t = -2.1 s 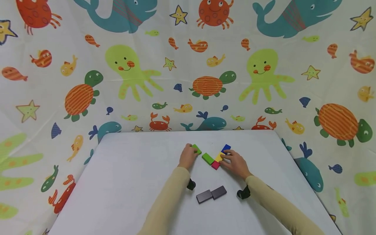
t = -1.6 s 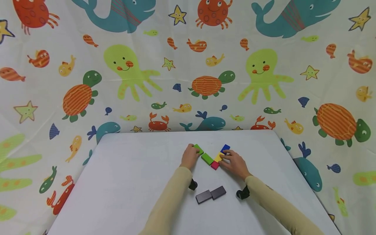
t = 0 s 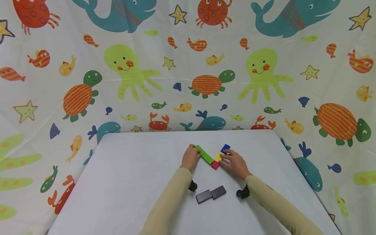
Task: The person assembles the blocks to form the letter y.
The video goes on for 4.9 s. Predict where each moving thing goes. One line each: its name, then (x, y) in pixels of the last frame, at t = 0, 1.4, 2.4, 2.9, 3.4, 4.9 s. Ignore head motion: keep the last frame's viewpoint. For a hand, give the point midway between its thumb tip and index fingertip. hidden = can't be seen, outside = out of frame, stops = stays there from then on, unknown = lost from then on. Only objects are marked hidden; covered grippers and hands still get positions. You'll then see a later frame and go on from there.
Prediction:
dark gray rectangular block: (218, 192) (218, 192) (218, 192) (219, 192) (219, 193) (210, 177)
left hand: (197, 154) (203, 160) (216, 185) (217, 195) (216, 197) (209, 181)

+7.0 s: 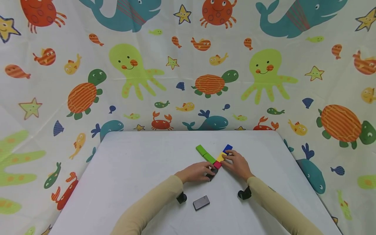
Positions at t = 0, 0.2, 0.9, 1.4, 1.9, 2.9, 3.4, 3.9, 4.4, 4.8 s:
left hand: (210, 180) (210, 179) (209, 177) (209, 177) (210, 177) (208, 177) (197, 184) (196, 191) (198, 197) (200, 205)

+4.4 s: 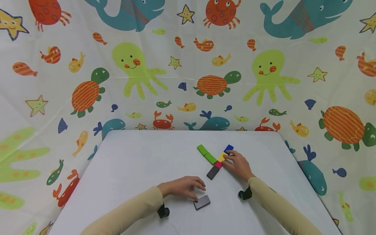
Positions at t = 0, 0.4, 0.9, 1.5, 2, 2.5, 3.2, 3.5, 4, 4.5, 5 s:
dark gray rectangular block: (202, 202) (202, 203) (202, 203) (203, 200) (201, 181) (200, 173) (200, 170) (200, 177) (201, 182) stops
left hand: (198, 197) (201, 205) (200, 208) (201, 203) (200, 183) (199, 175) (199, 173) (199, 179) (200, 184) stops

